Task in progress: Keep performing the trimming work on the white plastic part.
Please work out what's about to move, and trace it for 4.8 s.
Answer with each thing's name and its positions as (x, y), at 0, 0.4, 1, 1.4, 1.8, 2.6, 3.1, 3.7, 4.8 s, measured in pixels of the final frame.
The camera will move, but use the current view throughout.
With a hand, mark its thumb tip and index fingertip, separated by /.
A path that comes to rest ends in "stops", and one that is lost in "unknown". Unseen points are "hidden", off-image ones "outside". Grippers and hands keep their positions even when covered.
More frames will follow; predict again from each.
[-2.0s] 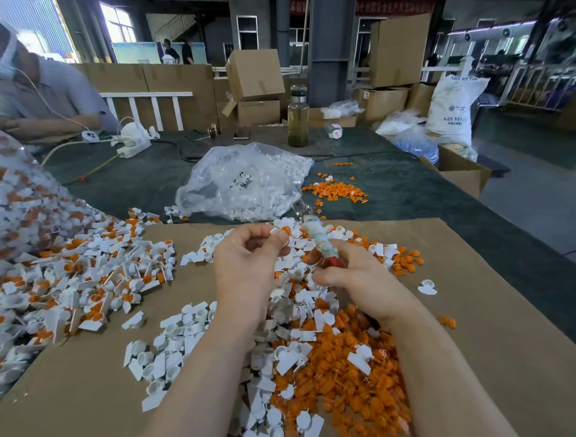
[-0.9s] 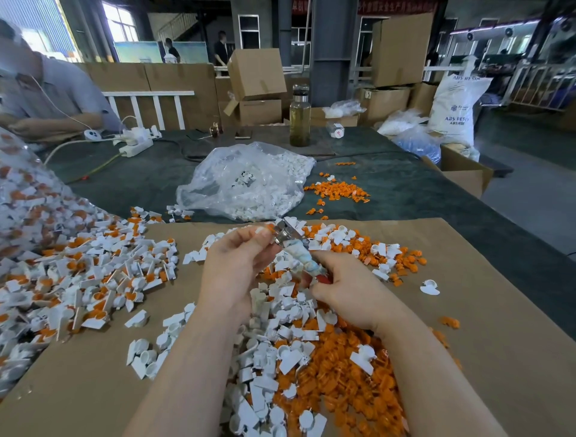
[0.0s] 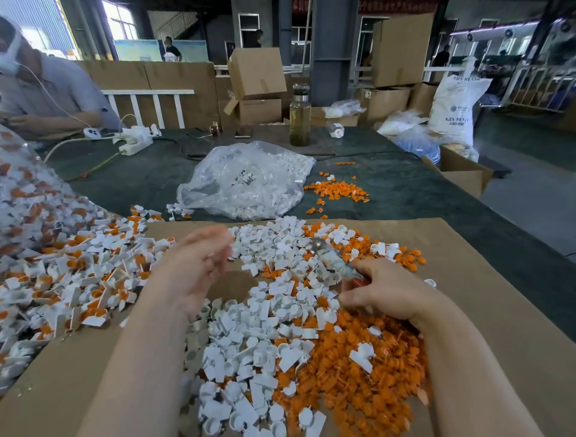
metal pliers with taped handle: (336, 263) (325, 280) (331, 242) (330, 239) (333, 233) (327, 232) (327, 225) (323, 221) (325, 242)
white plastic part with orange insert: hidden hidden hidden hidden hidden hidden (290, 248) (303, 239) (283, 229)
left hand: (234, 234)/(231, 231) (320, 337)/(315, 304) (318, 281)/(313, 265) (323, 274)/(335, 253) (323, 271)/(313, 258) (306, 271)/(296, 276) (298, 249)/(292, 247) (308, 243)/(304, 236) (284, 231)/(283, 226)
right hand: (335, 300)/(342, 291) (332, 311)/(340, 299) (321, 270)/(329, 270) (317, 265)/(324, 269) (314, 256)/(317, 269) (317, 251)/(325, 263) (315, 245)/(327, 257) (310, 244)/(319, 240) (318, 279)/(317, 271)

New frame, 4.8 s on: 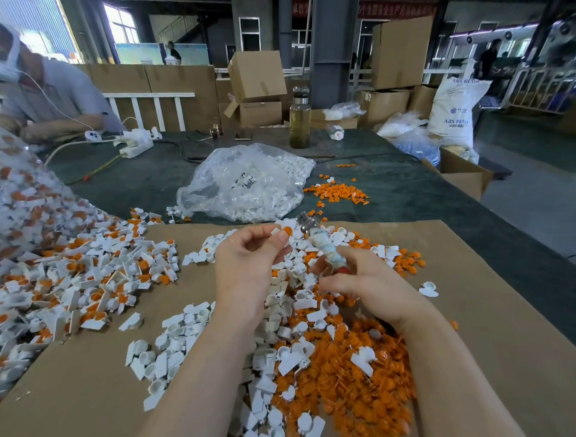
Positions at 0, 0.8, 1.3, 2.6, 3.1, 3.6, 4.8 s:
metal pliers with taped handle: (324, 245) (306, 254) (330, 241) (336, 267) (334, 236) (333, 221) (338, 216)
white plastic part with orange insert: (283, 232) (273, 229) (193, 238) hidden hidden hidden hidden
white plastic part with orange insert: hidden hidden hidden hidden hidden (276, 242) (306, 239)
left hand: (283, 234)/(282, 229) (275, 232)/(275, 227) (195, 240)/(198, 239) (274, 274)/(294, 263) (278, 270)/(283, 258) (286, 244)/(286, 238) (308, 241)/(309, 238)
right hand: (317, 282)/(316, 274) (316, 285)/(306, 287) (326, 263)/(333, 271) (332, 290)/(350, 284) (324, 260)/(331, 255) (316, 243)/(324, 237) (314, 237)/(328, 234)

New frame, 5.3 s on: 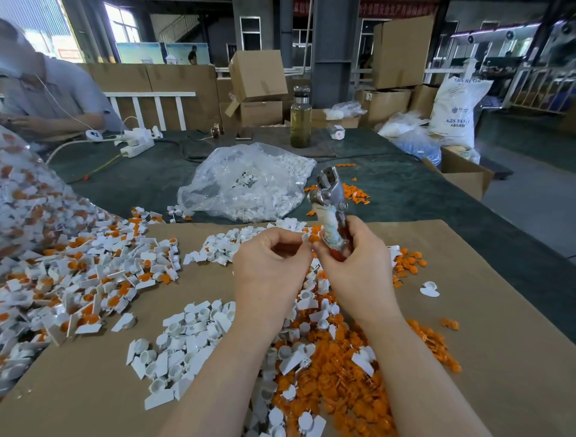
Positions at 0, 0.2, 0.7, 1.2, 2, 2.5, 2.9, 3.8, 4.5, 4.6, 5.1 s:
metal pliers with taped handle: (330, 216) (324, 220) (329, 227) (325, 222) (322, 243) (309, 251) (304, 253) (332, 264) (333, 238) (338, 228) (343, 216)
white plastic part with orange insert: (306, 238) (300, 239) (288, 231) (301, 239) (283, 227) (277, 225) (271, 227) hidden hidden hidden hidden
white plastic part with orange insert: hidden hidden hidden hidden hidden hidden hidden hidden (296, 264) (296, 247) (300, 242)
left hand: (310, 238)/(311, 237) (308, 236)/(303, 239) (288, 232)/(287, 232) (304, 240)/(300, 240) (283, 230)/(283, 229) (278, 228)/(278, 227) (271, 230)/(271, 230) (206, 233)/(207, 234) (310, 264)/(300, 261) (309, 250)/(298, 245) (308, 244)/(299, 238)
right hand: (312, 240)/(324, 233) (315, 246)/(321, 244) (313, 253)/(315, 250) (308, 242)/(315, 239) (311, 278)/(309, 269) (309, 288)/(300, 281) (307, 282)/(300, 278) (332, 286)/(343, 285) (328, 261)/(334, 268) (324, 249)/(329, 255) (318, 234)/(320, 235)

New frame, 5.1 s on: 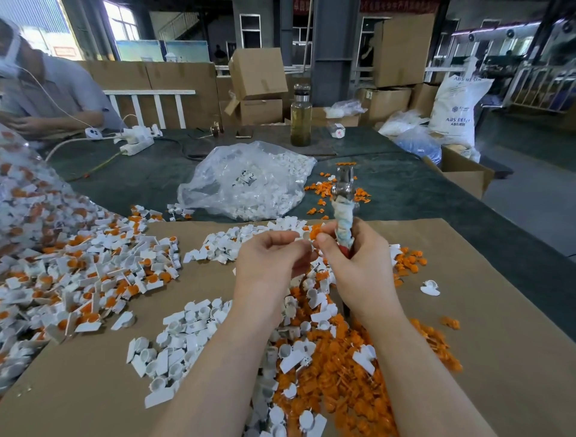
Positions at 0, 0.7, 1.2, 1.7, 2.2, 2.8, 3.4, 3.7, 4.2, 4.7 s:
metal pliers with taped handle: (344, 214) (341, 218) (338, 218) (331, 229) (324, 248) (318, 251) (339, 244) (333, 264) (318, 275) (327, 254)
white plastic part with orange insert: (301, 241) (307, 229) (311, 231) (292, 232) (292, 225) (286, 230) (138, 254) hidden hidden hidden
left hand: (309, 242)/(299, 236) (316, 234)/(307, 227) (317, 230)/(312, 225) (295, 229)/(292, 227) (291, 227)/(291, 222) (287, 232)/(287, 227) (140, 261)/(145, 252) (127, 270)/(132, 255) (267, 263)/(267, 264) (277, 280)/(289, 278)
right hand: (319, 233)/(321, 233) (317, 229)/(323, 224) (317, 231)/(325, 232) (314, 256)/(313, 247) (311, 279)/(310, 272) (321, 283)/(310, 284) (335, 263)/(347, 273) (332, 285)/(343, 288) (314, 294)/(333, 296) (318, 281)/(330, 280)

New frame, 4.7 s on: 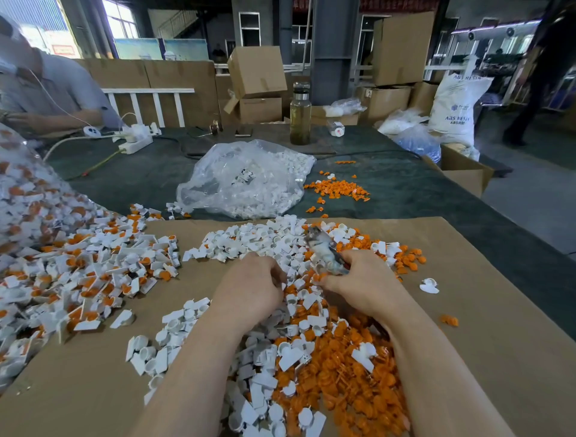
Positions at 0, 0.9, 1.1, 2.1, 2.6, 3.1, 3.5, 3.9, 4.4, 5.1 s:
metal pliers with taped handle: (326, 252) (334, 226) (334, 225) (327, 225) (358, 239) (415, 242) (308, 251) (299, 269) (335, 222) (335, 218)
white plastic part with orange insert: hidden (295, 238) (299, 239) (307, 242) (284, 243) (272, 242) (260, 234) (244, 229) (289, 243) (298, 239)
left hand: (276, 279)/(288, 276) (295, 238)/(297, 235) (302, 236)/(301, 238) (309, 248)/(312, 244) (286, 241)/(286, 244) (276, 245)/(273, 241) (261, 236)/(258, 232) (243, 231)/(241, 225) (289, 248)/(285, 244) (300, 243)/(298, 242)
right hand: (317, 279)/(330, 278) (312, 245)/(315, 251) (314, 245)/(315, 251) (310, 244)/(322, 248) (362, 254)/(373, 259) (410, 269)/(427, 269) (311, 268)/(316, 270) (308, 280)/(311, 267) (320, 239)/(323, 248) (312, 233)/(318, 235)

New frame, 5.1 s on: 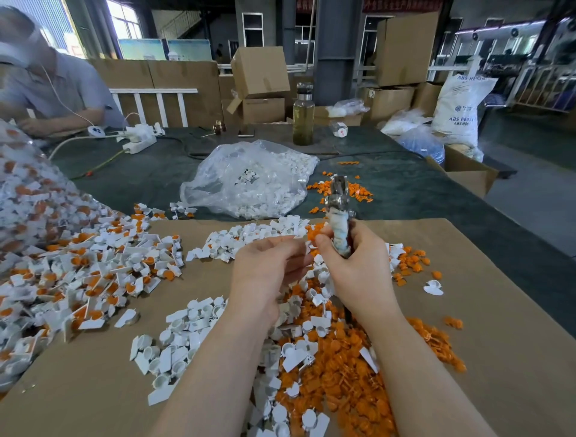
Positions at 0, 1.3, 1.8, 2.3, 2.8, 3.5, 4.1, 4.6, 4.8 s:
metal pliers with taped handle: (339, 219) (327, 229) (332, 231) (325, 230) (331, 240) (319, 251) (334, 249) (323, 279) (315, 284)
white plastic part with orange insert: (302, 240) (293, 234) (295, 235) (303, 241) (294, 234) (290, 230) (166, 247) hidden hidden
left hand: (304, 244)/(302, 243) (295, 233)/(292, 235) (295, 235)/(292, 235) (306, 239)/(303, 241) (293, 233)/(293, 232) (291, 233)/(291, 232) (165, 253)/(172, 245) (165, 234)/(167, 229) (247, 247)/(250, 243)
right hand: (317, 233)/(322, 236) (313, 253)/(312, 242) (313, 248)/(318, 250) (308, 245)/(316, 238) (315, 268)/(321, 262) (316, 276)/(308, 280) (329, 265)/(342, 271) (318, 302)/(335, 298) (317, 305)/(327, 298)

